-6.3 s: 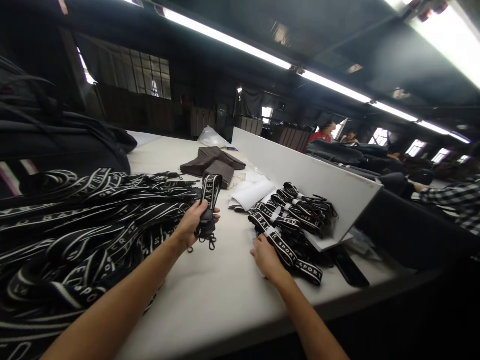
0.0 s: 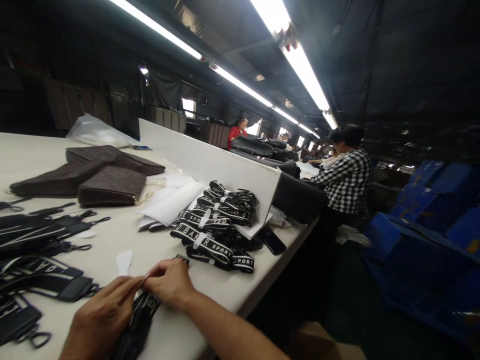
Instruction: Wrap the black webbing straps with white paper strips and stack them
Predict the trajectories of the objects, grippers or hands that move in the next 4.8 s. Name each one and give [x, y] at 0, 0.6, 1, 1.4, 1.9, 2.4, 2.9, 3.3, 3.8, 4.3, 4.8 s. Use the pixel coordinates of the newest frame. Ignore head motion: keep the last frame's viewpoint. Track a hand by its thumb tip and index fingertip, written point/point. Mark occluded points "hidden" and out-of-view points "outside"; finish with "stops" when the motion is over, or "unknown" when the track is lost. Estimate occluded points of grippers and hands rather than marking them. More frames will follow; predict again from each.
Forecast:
black lettered webbing strap: [144, 310] outside outside hidden [183, 210] [147, 258] [214, 260] stops
black lettered webbing strap: hidden hidden hidden hidden hidden hidden hidden hidden hidden outside [282, 206]
white paper strip: [143, 284] [133, 295] [121, 297] [122, 287] [216, 201] [186, 238] [202, 227] stops
left hand: [137, 290]/[143, 284] [135, 284]/[135, 293] [123, 281]/[120, 291] [121, 273]/[121, 285] [9, 265]/[18, 272] outside unknown
right hand: [132, 287]/[142, 283] [144, 284]/[149, 291] [138, 286]/[142, 300] [137, 282]/[143, 284] [211, 205]/[210, 195] [194, 234]/[192, 227] [191, 273]/[190, 254] [192, 276]/[174, 272] outside/[86, 206] [303, 202]/[285, 224] outside

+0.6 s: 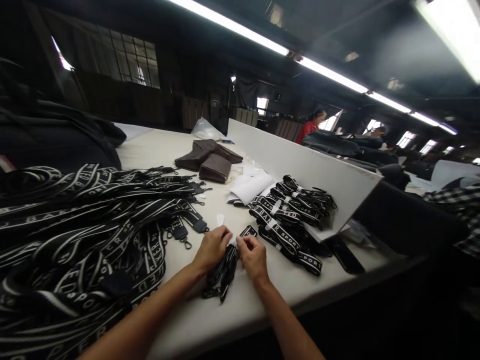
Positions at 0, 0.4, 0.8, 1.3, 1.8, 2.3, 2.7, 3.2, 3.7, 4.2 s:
black lettered webbing strap: [228, 263] [219, 254] [245, 248] [299, 189] [264, 217] [317, 239] stops
black lettered webbing strap: hidden hidden hidden hidden hidden [54, 256] [81, 127] [159, 204] [297, 341] [424, 211]
white paper strip: [233, 241] [228, 239] [233, 232] [299, 191] [265, 216] [279, 211] stops
left hand: [233, 234]/[232, 241] [228, 229]/[226, 235] [234, 223]/[229, 231] [190, 198]/[190, 203] [147, 215]/[142, 209] [67, 248]/[70, 240] [43, 71]/[58, 66] unknown
right hand: [238, 237]/[239, 244] [234, 237]/[235, 248] [238, 233]/[237, 237] [293, 194]/[293, 185] [271, 215]/[269, 209] [265, 246]/[265, 231] [264, 248]/[252, 239] [204, 239]/[232, 173] outside/[434, 231] unknown

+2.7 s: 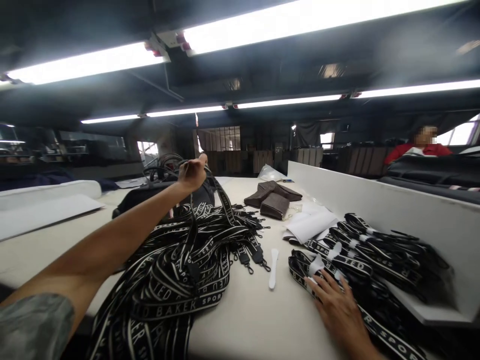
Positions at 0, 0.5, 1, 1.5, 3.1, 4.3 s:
black lettered webbing strap: [206, 185] [229, 221] [296, 326] [439, 243] outside outside
right hand: [321, 297]/[306, 280] [250, 249]/[273, 207] [460, 236]/[434, 260] unknown

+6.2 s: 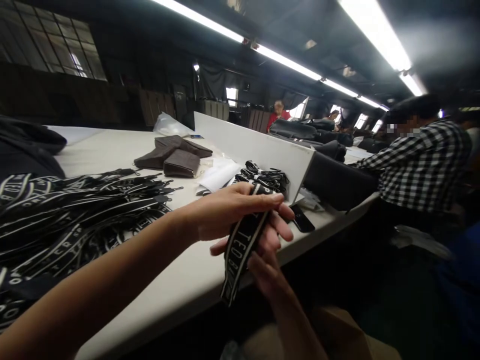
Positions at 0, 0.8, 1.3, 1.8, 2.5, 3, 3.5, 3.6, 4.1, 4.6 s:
black lettered webbing strap: [244, 240] [225, 232] [239, 223] [270, 237] [236, 236] [156, 183] [159, 196] [160, 197] [168, 207] [198, 215]
white paper strip: hidden hidden hidden hidden hidden hidden [190, 230] [190, 229] [187, 213] hidden
left hand: [282, 199]/[297, 218] [241, 165]/[252, 174] [252, 189]/[260, 200] [238, 232]/[241, 204] [243, 239]/[241, 239] [162, 185]/[163, 190] [163, 194]/[164, 200] [162, 195]/[163, 200] [172, 197]/[174, 203] [195, 216]/[197, 204]
right hand: [251, 251]/[228, 239] [234, 243]/[214, 261] [239, 234]/[234, 235] [268, 212]/[265, 201] [247, 200]/[246, 192] [202, 211]/[202, 206] [187, 217]/[187, 216] [187, 217]/[187, 217] [190, 205]/[192, 207] [201, 198]/[199, 200]

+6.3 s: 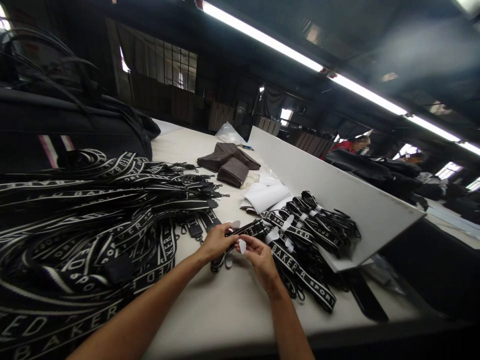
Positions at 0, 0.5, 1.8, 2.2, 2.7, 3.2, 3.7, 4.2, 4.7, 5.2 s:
black lettered webbing strap: [236, 240] [243, 243] [244, 263] [243, 265] [249, 264] [245, 258] [266, 272] [371, 285] [309, 248] [318, 280]
white paper strip: [242, 245] [250, 240] [246, 241] [245, 244] [252, 244] [246, 241] [263, 257] [363, 269] [286, 249] [295, 255]
left hand: [241, 237]/[240, 235] [242, 238]/[240, 239] [244, 239]/[245, 242] [240, 241]/[244, 244] [244, 243]/[248, 244] [244, 236]/[238, 242] [256, 241]/[247, 246] [274, 236]/[266, 238] [172, 215]/[162, 207] [174, 186]/[165, 192]
right hand: [242, 247]/[241, 236] [246, 243]/[243, 239] [247, 241]/[245, 241] [244, 241]/[244, 245] [249, 244]/[251, 239] [251, 242]/[248, 249] [258, 247]/[254, 262] [309, 237]/[301, 232] [294, 230]/[288, 224] [263, 264]/[251, 261]

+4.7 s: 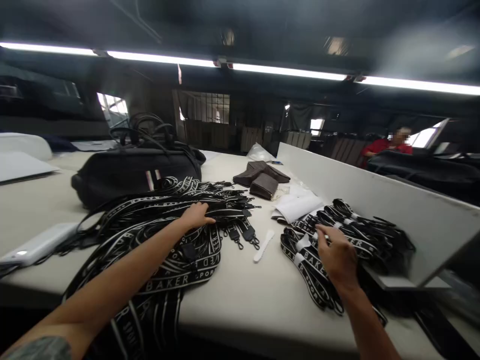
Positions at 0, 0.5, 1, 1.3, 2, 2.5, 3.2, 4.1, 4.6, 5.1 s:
black lettered webbing strap: [326, 240] [335, 266] stops
black lettered webbing strap: hidden [206, 203] [221, 114] [305, 107] outside [381, 294] [346, 267] outside [355, 292] [320, 273]
left hand: [218, 218]/[211, 213] [219, 196]/[213, 201] outside unknown
right hand: [321, 232]/[316, 227] [294, 266]/[282, 262] [236, 215]/[256, 183] [253, 164]/[254, 152] outside [429, 299]/[358, 275] [323, 293]/[309, 276] [358, 357]/outside [350, 248]/[354, 273] [342, 222]/[334, 238]

